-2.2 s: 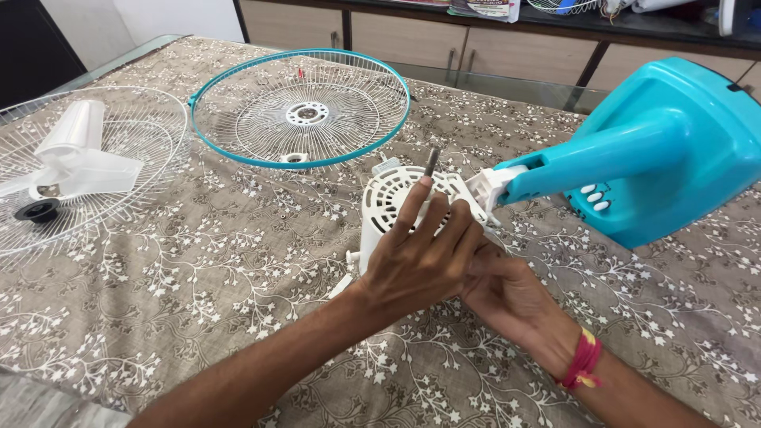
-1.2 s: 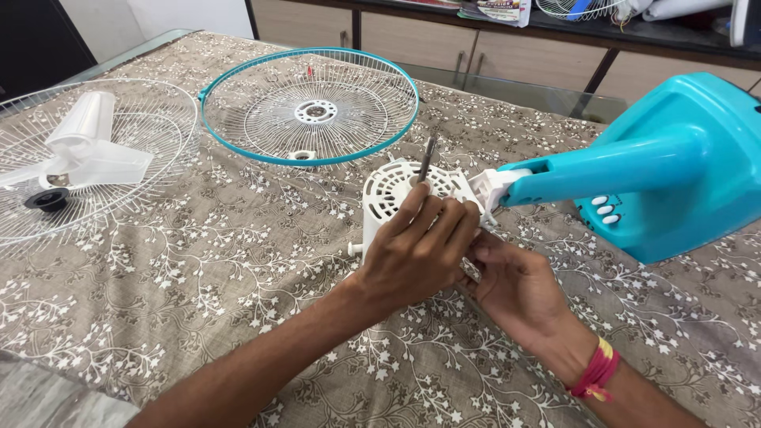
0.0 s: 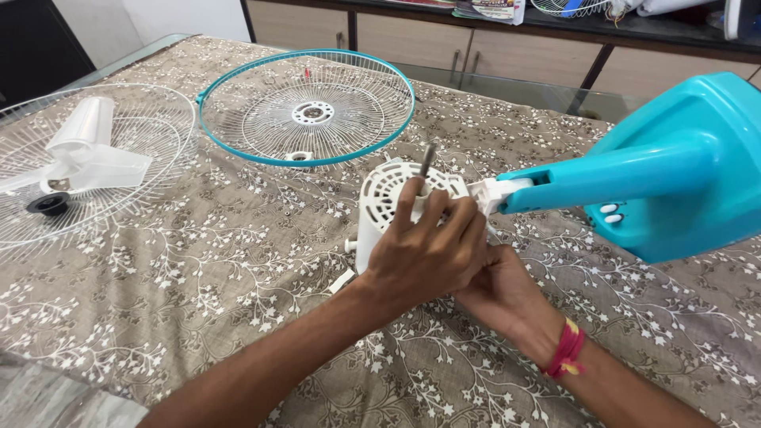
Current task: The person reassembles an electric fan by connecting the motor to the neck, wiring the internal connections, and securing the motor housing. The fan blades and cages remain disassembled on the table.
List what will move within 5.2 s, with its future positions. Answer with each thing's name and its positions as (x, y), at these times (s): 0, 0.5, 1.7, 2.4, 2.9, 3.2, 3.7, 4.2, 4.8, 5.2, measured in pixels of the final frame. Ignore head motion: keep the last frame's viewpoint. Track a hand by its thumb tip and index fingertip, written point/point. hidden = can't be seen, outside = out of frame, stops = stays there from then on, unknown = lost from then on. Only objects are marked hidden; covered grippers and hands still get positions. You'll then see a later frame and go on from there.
turquoise fan body with white motor: (585, 181) (583, 193) (569, 177) (562, 191) (551, 207) (551, 211) (551, 216) stops
left hand: (478, 226)/(453, 228) (448, 234)/(442, 210) (416, 250)/(385, 135) (418, 250)/(405, 161) (411, 249)/(416, 190) (403, 241)/(403, 174) (353, 186)/(372, 162) (400, 249)/(408, 181) (404, 246)/(407, 182) (405, 243)/(407, 180)
right hand: (468, 255)/(454, 244) (459, 258)/(452, 244) (538, 217)/(546, 125) (543, 195)/(555, 171) (525, 232)/(532, 188) (512, 247)/(528, 192) (523, 224)/(539, 195) (483, 224)/(479, 197) (461, 243)/(460, 209) (447, 250)/(442, 194)

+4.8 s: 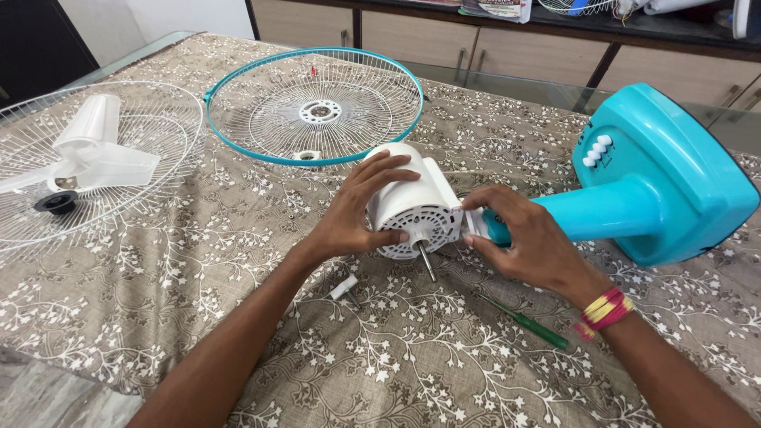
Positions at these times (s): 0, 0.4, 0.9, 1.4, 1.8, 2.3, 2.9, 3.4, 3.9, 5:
left hand: (410, 247)/(413, 181) (411, 244)/(414, 179) (411, 244)/(412, 179) (410, 244)/(412, 179) (406, 243)/(394, 157) (393, 239)/(387, 153) stops
right hand: (468, 243)/(468, 209) (454, 250)/(449, 194) (448, 239)/(453, 197) (449, 241)/(459, 200) (457, 250)/(459, 171) (458, 215)/(448, 181) (455, 232)/(446, 180) (447, 232)/(457, 193) (538, 225)/(560, 192) (552, 207)/(560, 188)

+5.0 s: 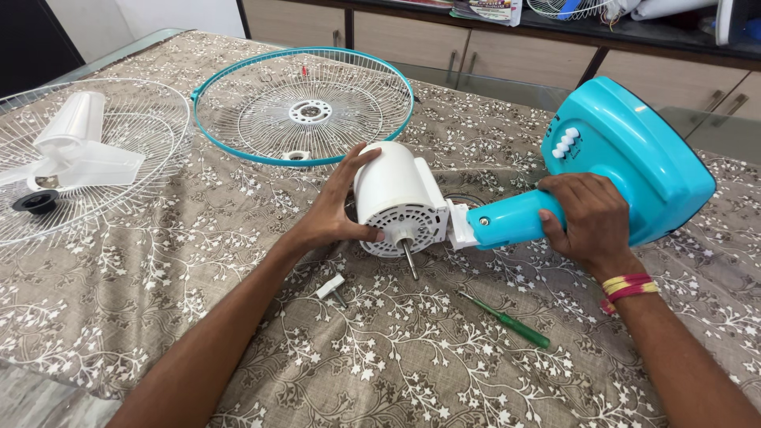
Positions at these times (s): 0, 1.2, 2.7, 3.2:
right hand: (535, 207)/(543, 188) (538, 204)/(542, 188) (465, 251)/(459, 202) (490, 251)/(470, 191)

